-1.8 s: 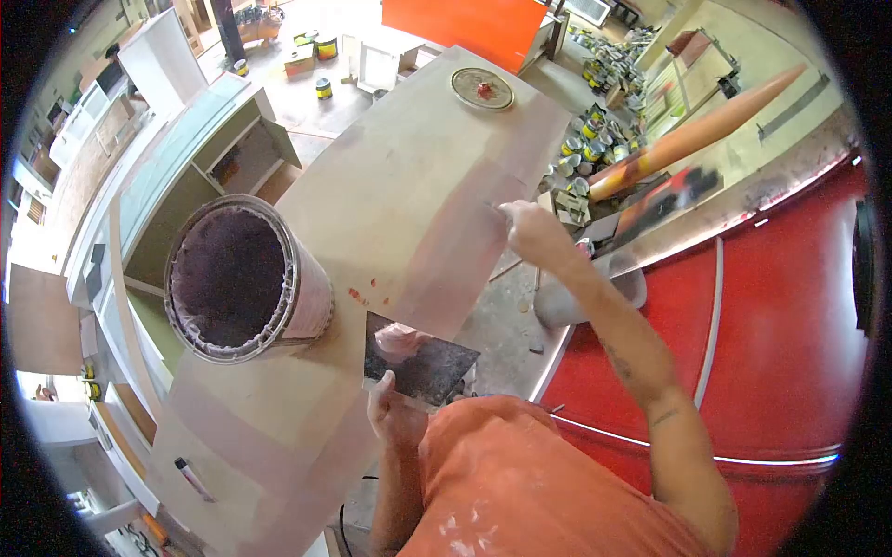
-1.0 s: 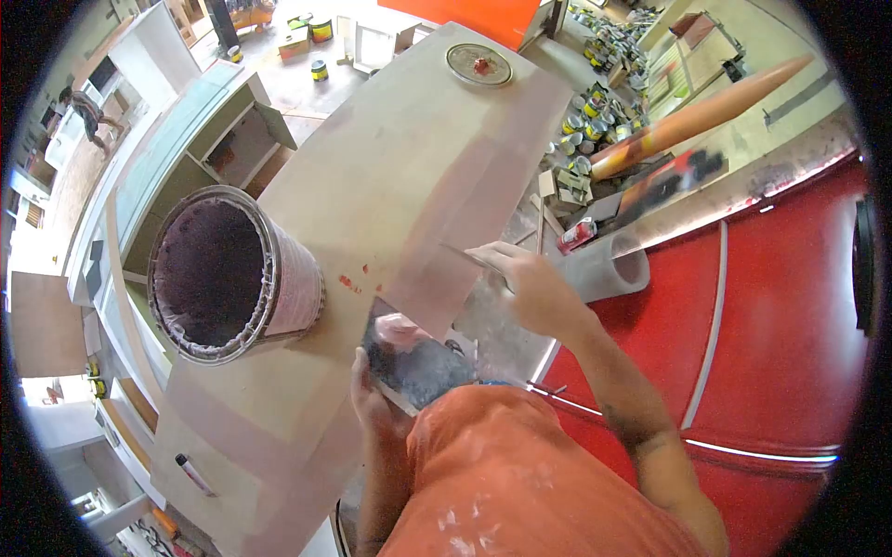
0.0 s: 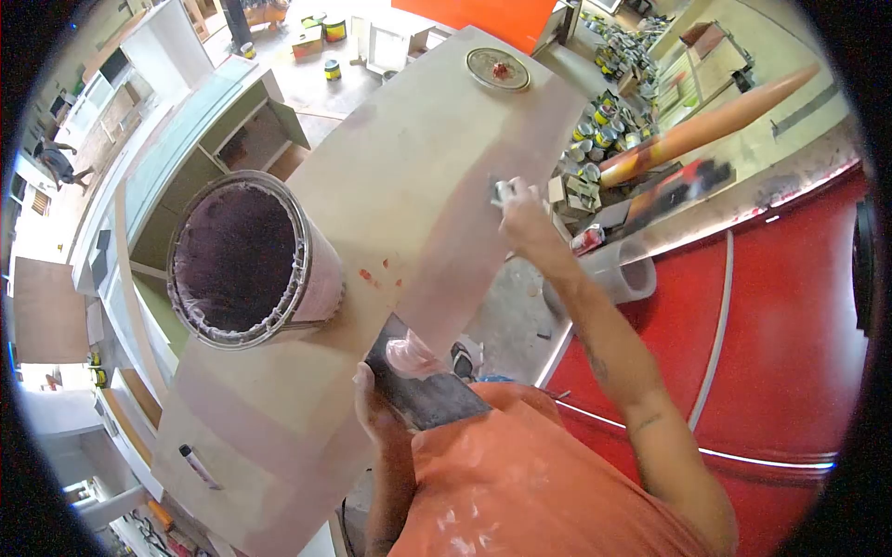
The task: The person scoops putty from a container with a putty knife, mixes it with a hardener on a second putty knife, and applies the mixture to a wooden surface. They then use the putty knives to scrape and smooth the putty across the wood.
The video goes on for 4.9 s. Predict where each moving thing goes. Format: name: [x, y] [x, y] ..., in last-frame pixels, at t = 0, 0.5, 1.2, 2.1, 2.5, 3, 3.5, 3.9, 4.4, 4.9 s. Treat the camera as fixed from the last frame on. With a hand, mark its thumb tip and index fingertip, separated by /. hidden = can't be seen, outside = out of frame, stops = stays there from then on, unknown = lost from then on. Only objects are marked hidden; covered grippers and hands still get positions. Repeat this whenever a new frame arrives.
large dark metal putty blade: [421, 379] [396, 381] [465, 412] [433, 526] [423, 533] [397, 500] [437, 452] [469, 489] [438, 530] [403, 506]
small putty scraper with black grip: [498, 192] [458, 320] [493, 342] [415, 404] [362, 434] [407, 338] [463, 285] [435, 449] [374, 434] [438, 331]
left hand: [356, 369]/[379, 349] [336, 374]/[362, 351] [393, 415]/[413, 383] [456, 528]/[430, 525] [445, 541]/[414, 548] [422, 521]/[387, 523] [405, 481]/[400, 459] [430, 522]/[427, 487] outside/[397, 544] [381, 538]/[363, 516]
right hand: [513, 212]/[505, 190] [477, 334]/[457, 307] [514, 380]/[513, 377] [428, 380]/[394, 403] [371, 407]/[362, 433] [430, 317]/[404, 348] [489, 267]/[456, 286] [469, 443]/[447, 472] [392, 413]/[381, 445] [476, 314]/[447, 345]

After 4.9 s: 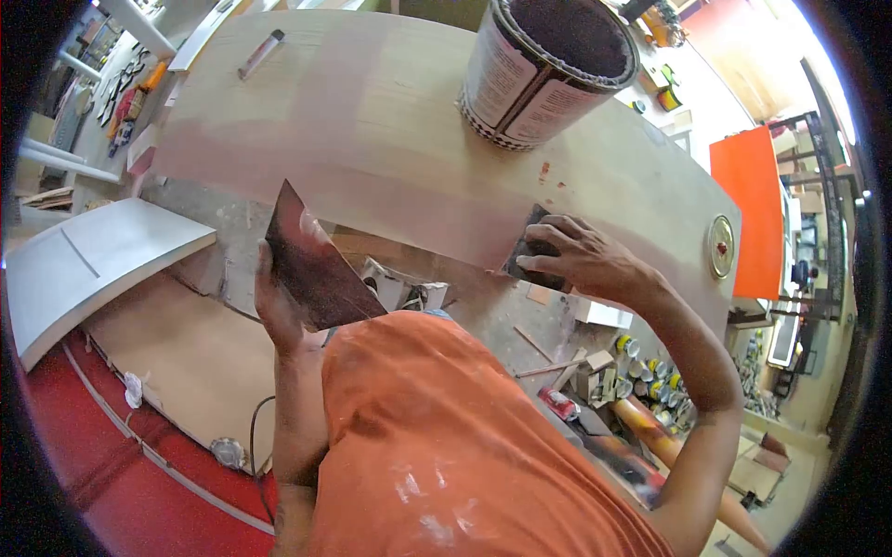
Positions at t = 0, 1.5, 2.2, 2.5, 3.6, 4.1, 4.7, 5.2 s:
large dark metal putty blade: [315, 267] [257, 337] [314, 299] [364, 286] [332, 291] [348, 311] [369, 389] [335, 337]
small putty scraper with black grip: [535, 251] [346, 215] [548, 257] [600, 287] [509, 299] [468, 305] [539, 340] [440, 301]
left hand: [259, 249]/[287, 220] [210, 305]/[229, 288] [265, 266]/[294, 245] [311, 251]/[347, 233] [304, 248]/[333, 236] [318, 265]/[351, 267] [323, 328]/[375, 322] [292, 297]/[334, 286]
right hand: [561, 284]/[526, 264] [379, 219]/[342, 211] [570, 290]/[537, 276] [614, 297]/[583, 287] [494, 302]/[529, 294] [454, 321]/[476, 300] [514, 334]/[548, 324] [441, 317]/[457, 297]

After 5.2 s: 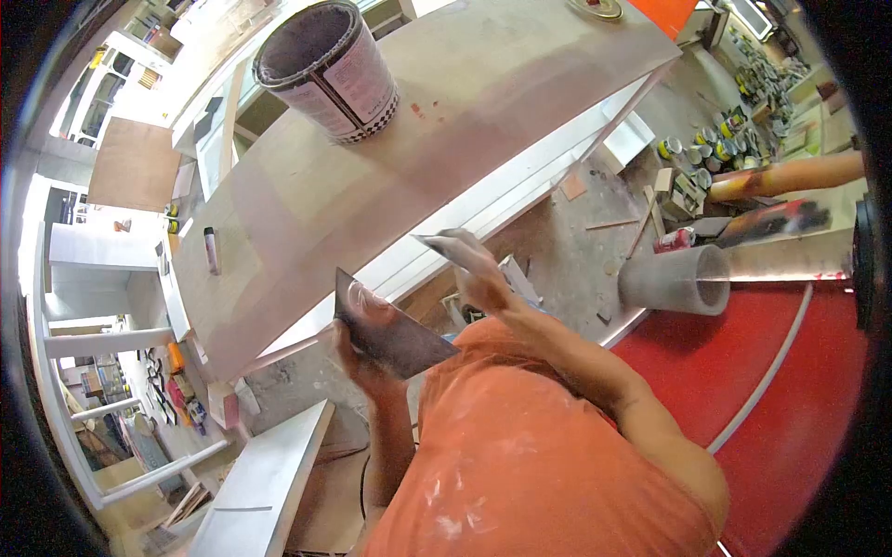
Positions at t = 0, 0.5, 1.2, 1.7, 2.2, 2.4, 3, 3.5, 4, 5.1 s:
large dark metal putty blade: [386, 330] [435, 345] [381, 333] [377, 332] [393, 383] [348, 370] [320, 350] [338, 299] [326, 288] [314, 361]
small putty scraper with black grip: [440, 246] [452, 276] [476, 219] [421, 266] [394, 301] [415, 245] [383, 218] [486, 135] [312, 247] [250, 276]
left hand: [334, 330]/[353, 299] [362, 328]/[390, 301] [331, 332]/[349, 303] [330, 332]/[350, 306] [336, 379]/[351, 351] [307, 382]/[311, 353] [283, 373]/[281, 342] [294, 320]/[300, 292] [278, 309]/[289, 272] [312, 376]/[312, 353]
right hand: [457, 256]/[444, 231] [465, 288]/[444, 264] [493, 234]/[470, 203] [446, 276]/[422, 251] [417, 318]/[383, 295] [441, 260]/[396, 238] [410, 215]/[384, 237] [528, 129]/[491, 152] [355, 296]/[305, 249] [248, 278]/[251, 262]

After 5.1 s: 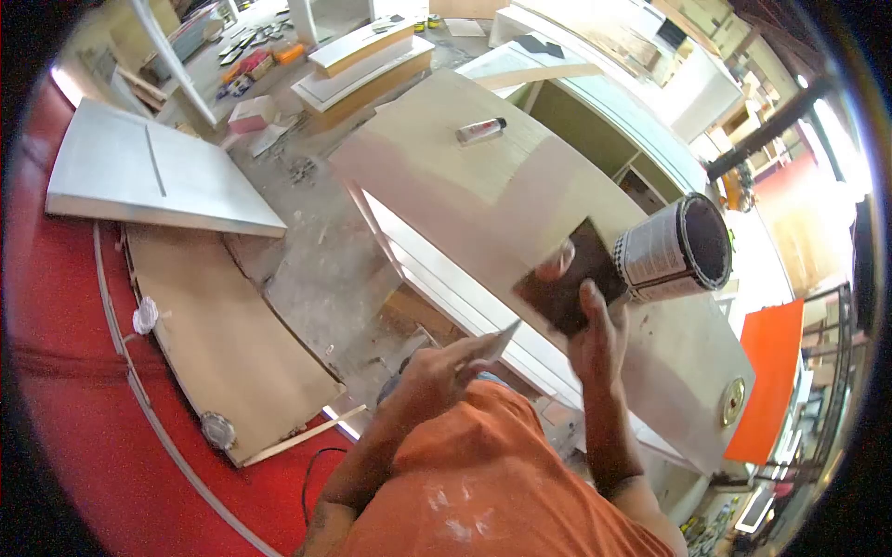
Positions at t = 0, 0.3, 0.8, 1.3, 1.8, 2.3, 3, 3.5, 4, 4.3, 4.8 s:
large dark metal putty blade: [485, 345] [423, 347] [401, 381] [407, 373] [452, 348] [500, 342] [412, 382] [416, 357] [439, 346] [492, 335] [505, 375]
small putty scraper with black grip: [569, 278] [469, 232] [464, 232] [472, 247] [557, 313] [543, 353] [437, 224] [508, 286] [554, 317] [582, 306] [471, 232]
left hand: [480, 356]/[480, 332] [392, 349]/[401, 354] [362, 387]/[370, 379] [364, 380]/[362, 369] [414, 342]/[428, 328] [469, 327]/[496, 314] [374, 385]/[383, 364] [380, 357]/[387, 338] [403, 339]/[412, 323] [456, 318]/[476, 302] [461, 366]/[472, 345]
right hand: [579, 290]/[574, 271] [491, 237]/[465, 224] [497, 223]/[473, 225] [506, 243]/[481, 236] [581, 316]/[563, 299] [538, 375]/[534, 350] [463, 219]/[427, 222] [534, 295]/[500, 289] [575, 330]/[546, 324] [586, 327]/[575, 305] [495, 236]/[468, 227]

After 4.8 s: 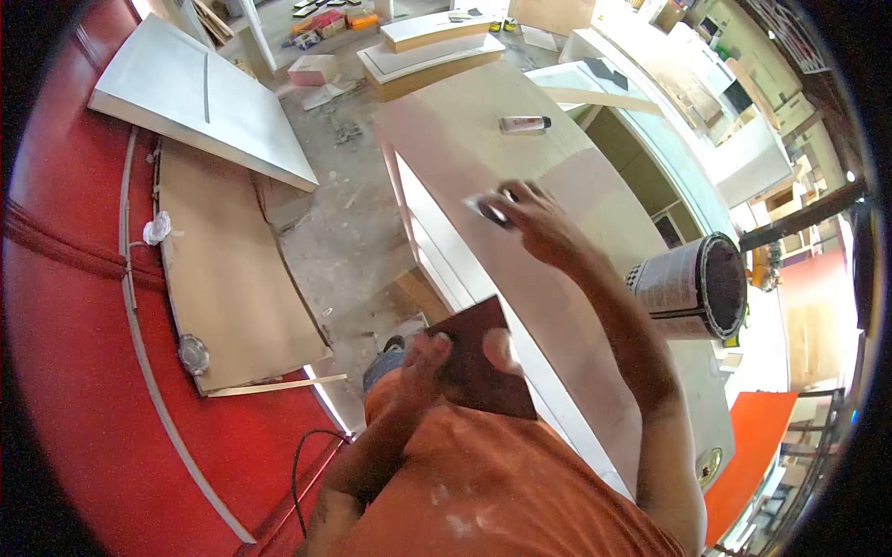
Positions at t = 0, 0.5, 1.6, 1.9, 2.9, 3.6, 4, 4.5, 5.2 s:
large dark metal putty blade: [482, 359] [419, 335] [505, 333] [482, 284] [348, 317] [347, 332] [344, 334] [340, 335] [369, 274]
small putty scraper with black grip: [488, 209] [496, 239] [554, 360] [611, 289] [406, 112] [405, 102] [400, 105] [399, 106] [437, 161]
left hand: [438, 335]/[457, 319] [381, 316]/[398, 301] [479, 302]/[507, 300] [437, 267]/[442, 267] [322, 311]/[334, 337] [313, 336]/[330, 345] [314, 339]/[327, 340] [304, 341]/[313, 344] [328, 262]/[342, 260]
right hand: [510, 220]/[485, 203] [508, 255]/[488, 233] [541, 383]/[557, 360] [632, 300]/[620, 279] [422, 115]/[401, 109] [418, 98]/[401, 96] [420, 101]/[398, 102] [414, 102]/[394, 100] [466, 165]/[445, 151]

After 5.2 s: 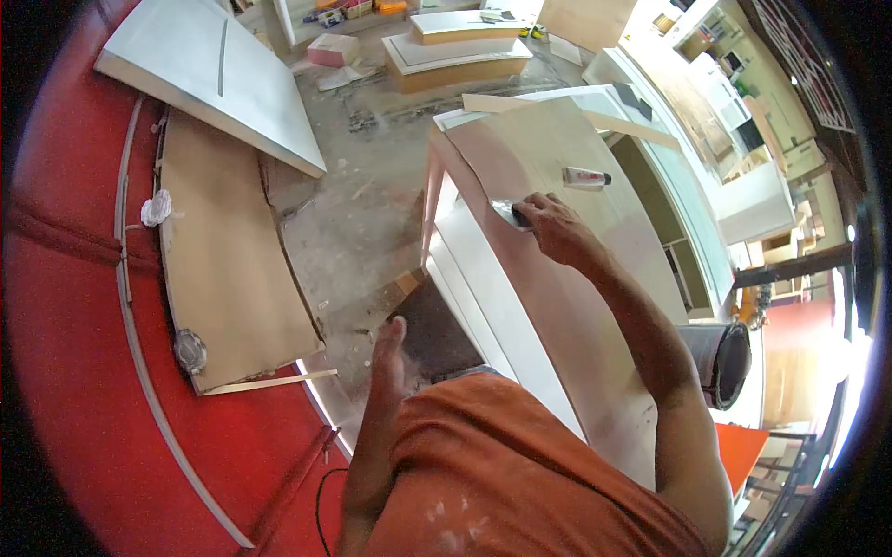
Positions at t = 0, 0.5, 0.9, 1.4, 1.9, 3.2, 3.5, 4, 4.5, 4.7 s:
large dark metal putty blade: [432, 331] [473, 314] [465, 362] [387, 378] [427, 342] [562, 312] [542, 180] [454, 138] [455, 137] [453, 147]
small putty scraper with black grip: [510, 213] [528, 331] [481, 181] [471, 164] [510, 246] hidden [393, 298] [351, 360] stops
left hand: [390, 318]/[397, 308] [439, 297]/[470, 288] [410, 354]/[436, 322] [345, 372]/[362, 353] [391, 331]/[399, 313] [498, 305]/[499, 261] [400, 322]/[386, 294] [364, 380]/[355, 369] [356, 374]/[354, 363] [356, 376]/[351, 364]
right hand: [540, 224]/[519, 204] [544, 353]/[519, 320] [505, 196]/[476, 180] [485, 170]/[465, 155] [532, 261]/[506, 237] [610, 301]/[577, 292] [560, 201]/[542, 182] [473, 145]/[450, 134] [474, 145]/[450, 136] [471, 153]/[450, 142]

